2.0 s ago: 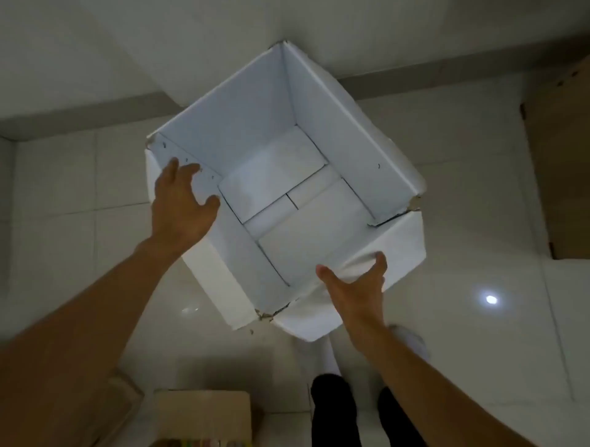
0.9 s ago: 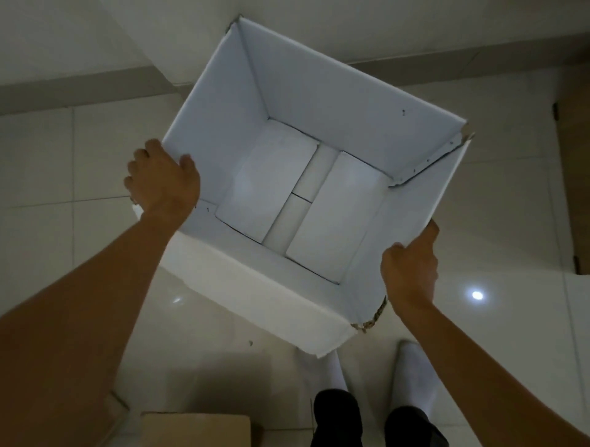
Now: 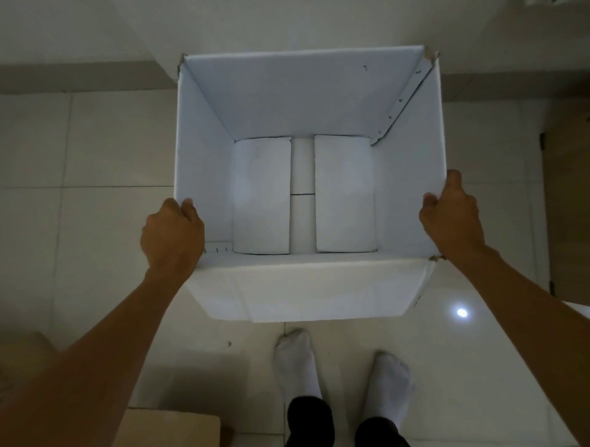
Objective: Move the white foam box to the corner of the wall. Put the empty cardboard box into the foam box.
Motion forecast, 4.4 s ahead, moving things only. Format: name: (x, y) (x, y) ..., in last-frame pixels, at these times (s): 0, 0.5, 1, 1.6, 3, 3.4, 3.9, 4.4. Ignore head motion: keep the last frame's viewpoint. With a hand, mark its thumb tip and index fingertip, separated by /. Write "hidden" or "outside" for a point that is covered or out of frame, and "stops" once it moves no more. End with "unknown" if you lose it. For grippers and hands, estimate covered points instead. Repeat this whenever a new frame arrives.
large white box: (306, 180) (309, 181) (321, 226) stops
plain brown cardboard box: (23, 355) (23, 355) (23, 355) (23, 355) outside outside outside outside
left hand: (182, 197)/(174, 216) (183, 193)/(171, 211) (194, 237)/(132, 216) outside outside outside outside outside
right hand: (432, 193)/(443, 180) (431, 196)/(444, 182) (377, 233)/(424, 183) outside outside outside outside outside

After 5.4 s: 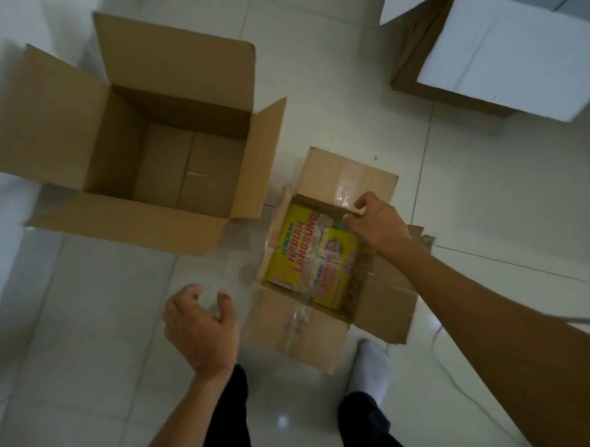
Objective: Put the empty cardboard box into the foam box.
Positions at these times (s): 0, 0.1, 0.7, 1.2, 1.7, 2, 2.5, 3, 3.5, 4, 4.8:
plain brown cardboard box: (166, 152) (166, 152) (166, 152) (166, 152) (166, 152) (166, 152) (166, 152) (166, 152) (166, 152) (166, 152) (177, 159)
small cardboard box with yellow printed interior: (315, 258) (315, 258) (322, 255) (325, 252) (354, 252) (362, 259) stops
left hand: (224, 294)/(200, 291) (261, 317)/(233, 316) (304, 311)/(288, 339) (298, 324)/(280, 335) (307, 271)/(299, 255) (307, 258)/(313, 236) (309, 253)/(319, 234) (304, 248)/(311, 226) (296, 277)/(288, 248) (128, 290)/(123, 271) (54, 163)/outside
right hand: (345, 213)/(355, 204) (356, 217)/(365, 201) (363, 202)/(369, 167) (384, 176)/(390, 164) (437, 249)/(433, 251) (448, 287)/(443, 286) (445, 312)/(438, 305) (439, 317)/(444, 314) (459, 361)/(480, 344) (290, 309)/(309, 298) (236, 174)/(271, 144)

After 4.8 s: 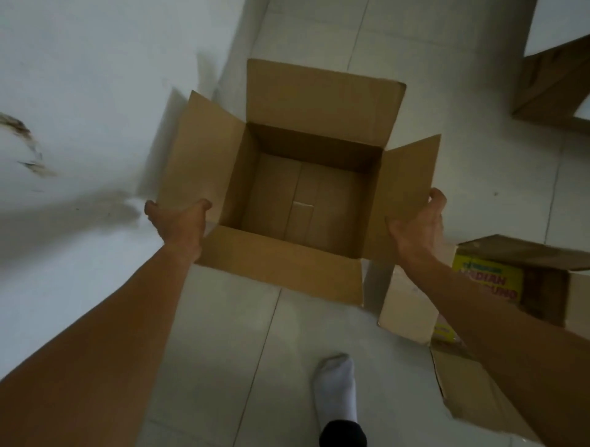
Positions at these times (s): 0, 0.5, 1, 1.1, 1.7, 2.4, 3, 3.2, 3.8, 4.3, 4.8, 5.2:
plain brown cardboard box: (300, 192) (302, 190) (341, 181) (389, 183) outside outside outside outside outside outside outside outside
left hand: (210, 200)/(155, 201) (198, 181)/(206, 191) (192, 162)/(206, 197) (212, 156)/(224, 211) unknown
right hand: (390, 218)/(431, 188) (386, 199)/(385, 199) (498, 183)/(488, 205) outside unknown

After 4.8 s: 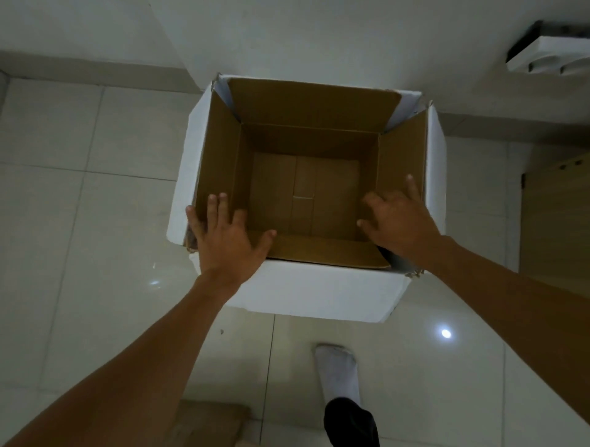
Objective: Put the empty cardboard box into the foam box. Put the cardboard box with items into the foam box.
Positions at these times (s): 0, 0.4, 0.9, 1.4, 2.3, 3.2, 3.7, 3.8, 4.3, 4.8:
small cardboard box with yellow printed interior: (207, 426) (207, 426) (207, 426) (207, 426) outside (251, 410) (301, 204) (301, 183) (304, 181) (303, 189)
left hand: (274, 230)/(242, 215) (235, 299)/(229, 287) outside outside outside outside (61, 262)/(40, 291) (92, 214)/(77, 239) (210, 167)/(200, 180) (221, 176)/(205, 163)
right hand: (358, 219)/(366, 197) (328, 278)/(330, 273) outside outside outside outside (509, 289)/(495, 323) (482, 227)/(476, 264) (408, 180)/(411, 204) (366, 179)/(389, 169)

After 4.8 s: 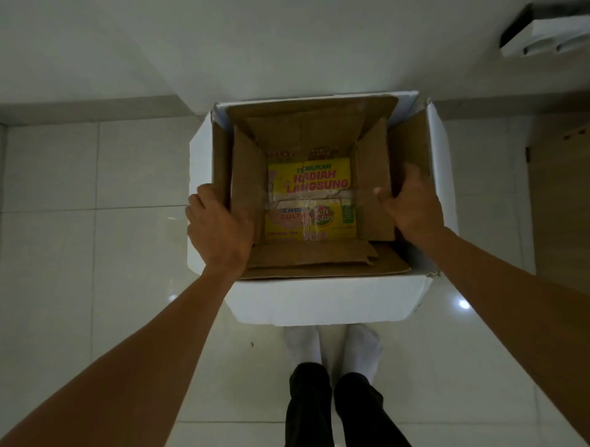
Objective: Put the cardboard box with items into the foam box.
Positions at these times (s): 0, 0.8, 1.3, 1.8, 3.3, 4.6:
large white box: (321, 212) (321, 212) (321, 212) (321, 212) (336, 217) (495, 227)
plain brown cardboard box: (318, 189) (318, 189) (318, 189) (318, 189) (339, 203) (533, 215)
small cardboard box with yellow printed interior: (310, 197) (306, 194) (303, 192) (306, 195) (342, 220) (544, 230)
left hand: (235, 207)/(217, 197) (308, 232)/(265, 198) (310, 233)/(260, 201) (303, 232)/(247, 187) (246, 244)/(245, 251) (445, 251)/(434, 256)
right hand: (375, 187)/(396, 172) (325, 178)/(327, 178) (319, 178)/(319, 149) (364, 240)/(365, 191) (444, 233)/(448, 239) outside

